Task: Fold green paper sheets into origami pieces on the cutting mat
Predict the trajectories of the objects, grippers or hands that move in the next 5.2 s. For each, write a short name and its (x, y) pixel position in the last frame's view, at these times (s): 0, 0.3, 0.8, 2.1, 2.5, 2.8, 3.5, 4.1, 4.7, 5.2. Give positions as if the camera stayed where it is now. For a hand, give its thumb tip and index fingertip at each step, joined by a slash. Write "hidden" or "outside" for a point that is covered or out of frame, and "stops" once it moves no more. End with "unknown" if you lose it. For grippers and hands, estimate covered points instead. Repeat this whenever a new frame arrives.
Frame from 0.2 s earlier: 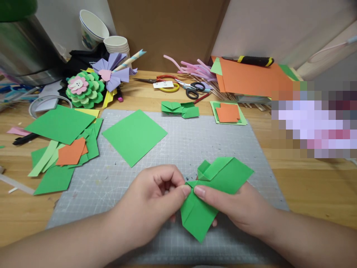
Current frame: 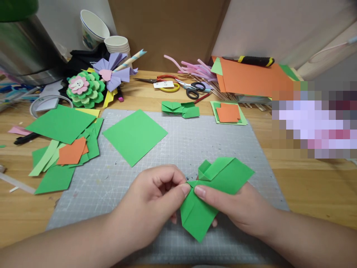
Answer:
partly folded green origami paper: (213, 194) (215, 192) (212, 199) (206, 180) (206, 179) (206, 179) (202, 188) (214, 183) (213, 193) (215, 194)
right hand: (192, 187)/(204, 216) (195, 185)/(205, 211) (193, 198)/(202, 209) (189, 197)/(192, 199) (188, 192)/(191, 193) (188, 191)/(191, 195) (192, 195)/(199, 211) (196, 185)/(198, 200) (195, 201)/(195, 208) (194, 201)/(192, 211)

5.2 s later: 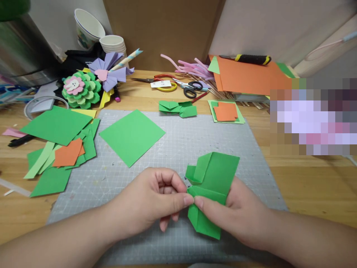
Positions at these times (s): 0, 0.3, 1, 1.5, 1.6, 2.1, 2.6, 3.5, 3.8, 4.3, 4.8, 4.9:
partly folded green origami paper: (212, 194) (212, 194) (211, 190) (212, 193) (211, 193) (211, 195) (213, 191) (206, 194) (206, 201) (209, 201) (208, 210) (211, 212)
left hand: (198, 200)/(184, 198) (199, 203)/(184, 201) (197, 193)/(186, 202) (194, 194)/(185, 202) (195, 194)/(186, 202) (194, 196)/(185, 204) (196, 193)/(185, 202) (192, 188)/(183, 210) (194, 194)/(176, 215) (195, 201)/(177, 218) (194, 202)/(178, 218) (194, 198)/(181, 213)
right hand: (191, 201)/(189, 211) (191, 200)/(187, 206) (194, 197)/(197, 204) (194, 201)/(198, 206) (194, 203)/(199, 208) (193, 204)/(191, 206) (195, 199)/(198, 203) (191, 197)/(191, 206) (193, 205)/(193, 206) (193, 201)/(199, 209) (193, 197)/(200, 205) (192, 192)/(200, 204)

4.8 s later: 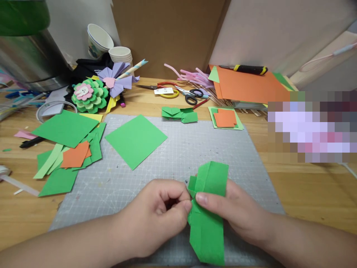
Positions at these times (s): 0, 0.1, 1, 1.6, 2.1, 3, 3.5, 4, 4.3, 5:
partly folded green origami paper: (208, 211) (211, 213) (208, 203) (208, 210) (210, 208) (211, 207) (209, 210) (207, 214) (210, 214) (212, 212)
left hand: (195, 203)/(180, 218) (195, 199)/(183, 214) (188, 176)/(188, 192) (201, 201)/(184, 203) (195, 198)/(186, 199) (195, 194)/(185, 202) (197, 204)/(183, 203) (194, 202)/(181, 203) (195, 198)/(182, 205) (191, 198)/(178, 210)
right hand: (194, 198)/(201, 206) (193, 194)/(200, 205) (189, 194)/(190, 197) (191, 212)/(196, 212) (190, 204)/(197, 208) (191, 208)/(199, 207) (190, 212)/(196, 211) (187, 206)/(196, 212) (189, 205)/(199, 213) (190, 198)/(203, 207)

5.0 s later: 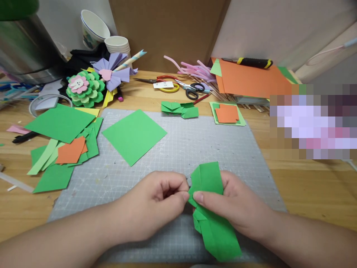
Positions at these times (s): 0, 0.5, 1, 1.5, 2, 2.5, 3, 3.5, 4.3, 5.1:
partly folded green origami paper: (213, 211) (209, 219) (206, 215) (202, 212) (207, 214) (206, 217) (207, 217) (208, 216) (199, 222) (226, 218)
left hand: (191, 195)/(177, 207) (192, 199)/(180, 211) (184, 200)/(176, 211) (180, 195)/(174, 206) (196, 185)/(187, 193) (200, 189)/(184, 197) (198, 188)/(185, 197) (195, 196)/(183, 207) (189, 197)/(173, 211) (183, 196)/(193, 200)
right hand: (190, 195)/(203, 204) (189, 199)/(201, 207) (189, 197)/(201, 210) (191, 199)/(207, 212) (194, 189)/(201, 206) (192, 196)/(203, 210) (191, 196)/(205, 209) (192, 199)/(201, 209) (191, 205)/(200, 217) (196, 177)/(197, 208)

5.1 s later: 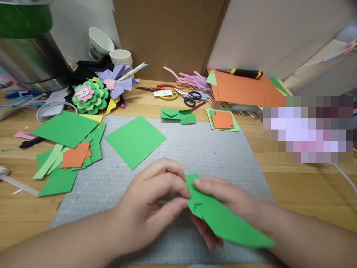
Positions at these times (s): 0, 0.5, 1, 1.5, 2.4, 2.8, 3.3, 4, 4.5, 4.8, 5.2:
partly folded green origami paper: (220, 215) (185, 197) (186, 192) (187, 196) (186, 190) (188, 188) (190, 192) (193, 199) (198, 193) (193, 180) (205, 173)
left hand: (183, 196)/(191, 199) (184, 187)/(184, 189) (182, 187)/(181, 191) (182, 190)/(181, 196) (184, 188)/(182, 193) (184, 177)/(180, 181) (191, 193)/(187, 195) (182, 197)/(186, 192) (180, 203)/(201, 206) (179, 207)/(193, 201) (181, 204)/(204, 203)
right hand: (193, 179)/(195, 207) (194, 181)/(190, 184) (192, 189)/(195, 196) (193, 189)/(196, 196) (193, 190)/(195, 193) (193, 186)/(195, 188) (196, 190)/(198, 195) (200, 202)/(198, 206) (208, 203)/(211, 194) (214, 198)/(203, 220) (198, 184)/(195, 204)

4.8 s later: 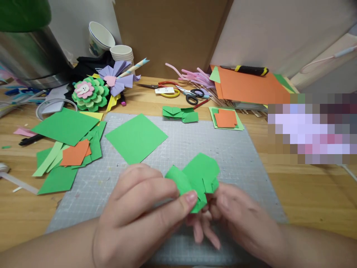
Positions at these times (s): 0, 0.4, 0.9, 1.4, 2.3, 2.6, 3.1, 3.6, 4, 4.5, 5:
partly folded green origami paper: (195, 181) (208, 173) (208, 177) (204, 177) (202, 175) (202, 175) (203, 174) (206, 179) (209, 180) (210, 167) (204, 164)
left hand: (181, 209)/(196, 203) (182, 205)/(207, 205) (190, 175)/(183, 192) (186, 181)/(181, 200) (187, 179)/(180, 193) (187, 177)/(180, 194) (186, 177)/(182, 194) (185, 182)/(184, 200) (187, 184)/(186, 201) (198, 186)/(186, 178) (196, 178)/(185, 187)
right hand: (218, 200)/(206, 223) (201, 185)/(197, 206) (193, 190)/(187, 210) (187, 193)/(182, 206) (192, 181)/(184, 206) (192, 180)/(181, 203) (193, 179)/(185, 206) (188, 194)/(182, 206) (188, 190)/(183, 204) (195, 173)/(190, 188) (193, 174)/(194, 198)

